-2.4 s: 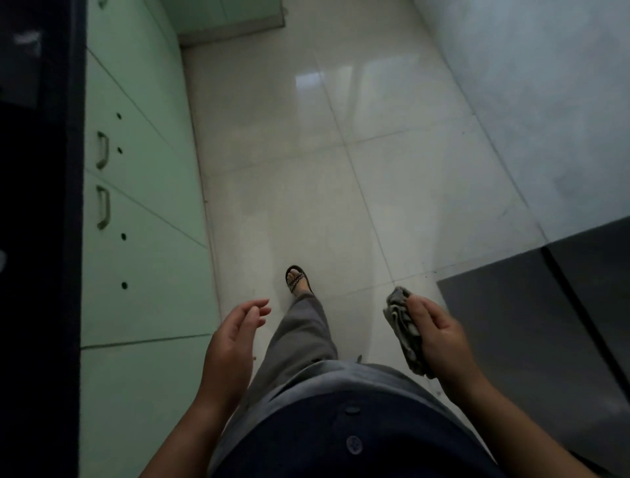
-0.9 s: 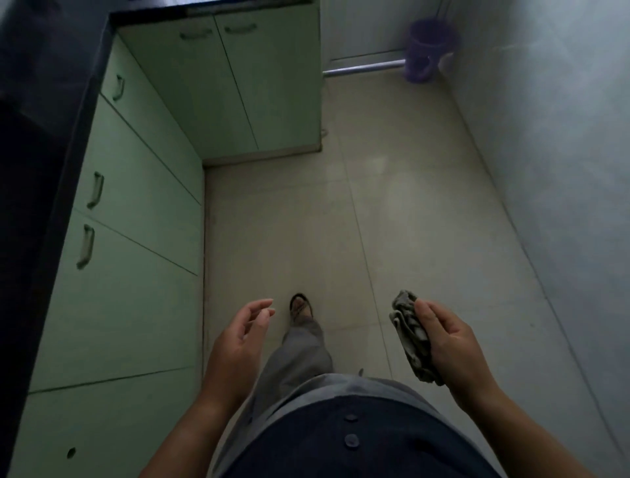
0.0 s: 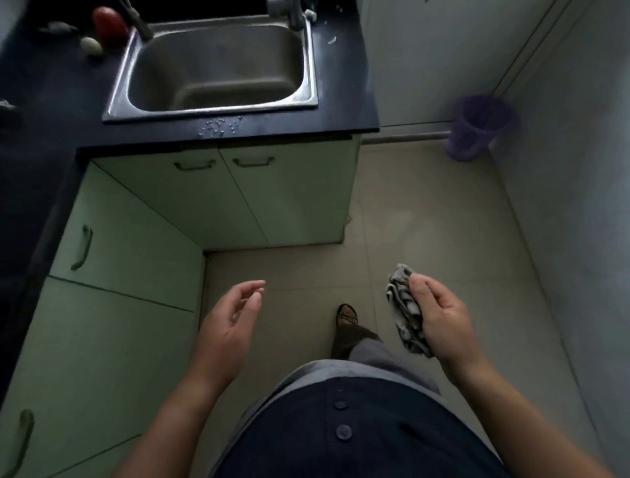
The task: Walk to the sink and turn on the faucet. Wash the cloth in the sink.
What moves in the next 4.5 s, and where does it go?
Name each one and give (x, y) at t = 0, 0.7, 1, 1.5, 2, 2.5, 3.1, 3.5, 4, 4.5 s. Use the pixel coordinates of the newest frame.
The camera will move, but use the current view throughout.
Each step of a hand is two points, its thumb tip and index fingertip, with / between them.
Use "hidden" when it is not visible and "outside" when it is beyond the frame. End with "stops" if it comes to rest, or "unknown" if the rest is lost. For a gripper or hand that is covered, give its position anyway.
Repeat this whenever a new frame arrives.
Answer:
gray dishcloth: (406, 309) (328, 104) (264, 40) outside (294, 10) (287, 9) (225, 5) (223, 25) (226, 32) (238, 40)
left hand: (256, 296)/(269, 285) (221, 120)/(230, 110) (190, 43)/(197, 40) outside outside outside outside/(227, 0) (200, 16)/(204, 13) (210, 14)/(224, 30) (225, 15)/(230, 21)
right hand: (411, 278)/(400, 281) (329, 84)/(318, 87) (266, 24)/(257, 25) outside outside outside outside (244, 10)/(236, 17) (229, 12)/(223, 23) (246, 35)/(246, 38)

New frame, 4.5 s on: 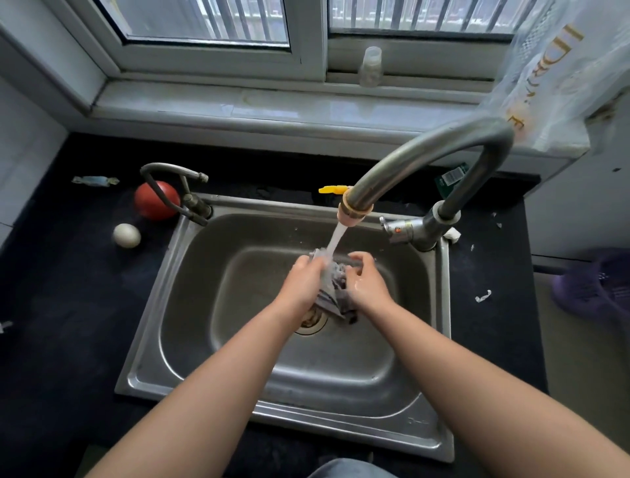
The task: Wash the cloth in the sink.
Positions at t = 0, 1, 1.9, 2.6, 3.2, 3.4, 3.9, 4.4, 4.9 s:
gray dishcloth: (335, 286) (329, 290) (313, 284) (336, 273) (329, 283) (325, 275) (317, 264) (348, 265) (345, 297)
left hand: (324, 260)/(330, 265) (311, 298)/(312, 281) (308, 254)/(308, 256) (343, 305)/(337, 275) (318, 286)/(326, 265) (319, 269)/(321, 261) (308, 263)/(313, 255) (328, 260)/(336, 256) (327, 260)/(353, 290)
right hand: (348, 265)/(345, 259) (338, 247)/(335, 257) (335, 277)/(328, 268) (339, 253)/(332, 247) (317, 304)/(319, 274) (322, 291)/(323, 276) (353, 254)/(377, 202) (346, 291)/(353, 274) (351, 313)/(351, 295)

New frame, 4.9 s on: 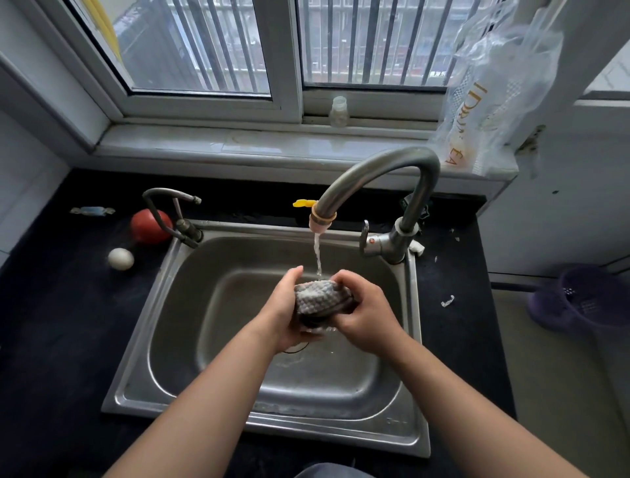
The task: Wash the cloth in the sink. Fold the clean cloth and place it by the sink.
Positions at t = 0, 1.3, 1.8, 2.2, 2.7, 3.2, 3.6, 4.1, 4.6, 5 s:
gray dishcloth: (321, 301) (323, 291) (326, 304) (323, 276) (324, 302) (328, 312) (348, 299) (323, 319) (297, 334) (331, 333)
left hand: (305, 270)/(329, 295) (308, 256)/(301, 279) (310, 279)/(321, 282) (310, 255)/(297, 257) (320, 285)/(317, 283) (324, 286)/(323, 284) (336, 287)/(326, 294) (289, 289)/(286, 286) (293, 297)/(294, 290) (276, 282)/(273, 287)
right hand: (327, 314)/(325, 296) (330, 250)/(314, 278) (322, 272)/(323, 275) (348, 235)/(327, 264) (326, 290)/(319, 294) (314, 285)/(308, 296) (366, 260)/(361, 260) (372, 317)/(361, 315) (320, 317)/(321, 322) (335, 281)/(338, 287)

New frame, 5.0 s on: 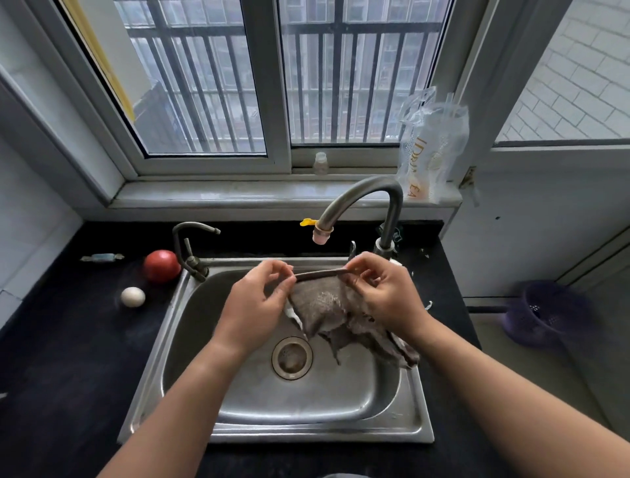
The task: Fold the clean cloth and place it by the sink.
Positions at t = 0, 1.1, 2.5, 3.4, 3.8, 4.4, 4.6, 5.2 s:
gray dishcloth: (340, 313) (394, 320) (435, 377) (416, 335) (359, 360) (358, 346) (390, 346) (513, 340)
left hand: (293, 279)/(293, 281) (366, 285)/(364, 285) (437, 353)/(437, 335) (420, 296)/(426, 304) (354, 300)/(354, 297) (350, 307)/(351, 303) (371, 318)/(373, 318) (462, 324)/(471, 305)
right hand: (338, 275)/(342, 275) (451, 282)/(455, 275) (468, 387)/(466, 352) (437, 338)/(434, 349) (396, 342)/(393, 369) (402, 369)/(411, 355) (426, 365)/(430, 348) (567, 323)/(567, 325)

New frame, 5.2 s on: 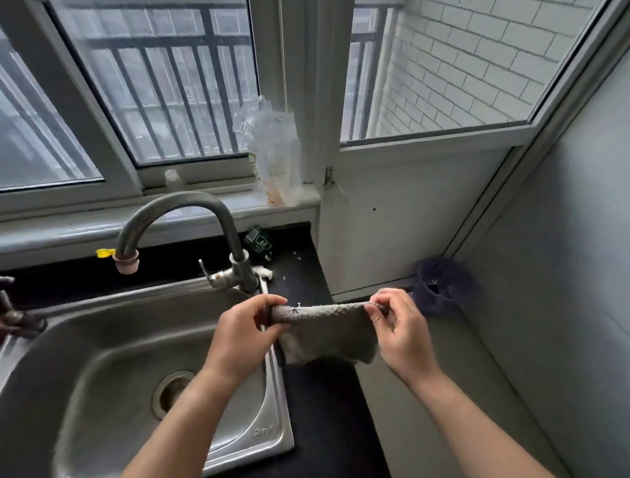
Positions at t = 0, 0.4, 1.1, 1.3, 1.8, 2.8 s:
gray dishcloth: (327, 332) (327, 321) (310, 353) (311, 362) (310, 364) (305, 368)
left hand: (286, 327)/(288, 306) (287, 316)/(286, 310) (269, 347)/(274, 337) (288, 402)/(286, 381) (286, 360)/(272, 356) (280, 376)/(278, 347)
right hand: (369, 304)/(370, 306) (364, 298)/(366, 299) (337, 318)/(338, 317) (347, 367)/(347, 362) (324, 355)/(329, 338) (311, 365)/(303, 340)

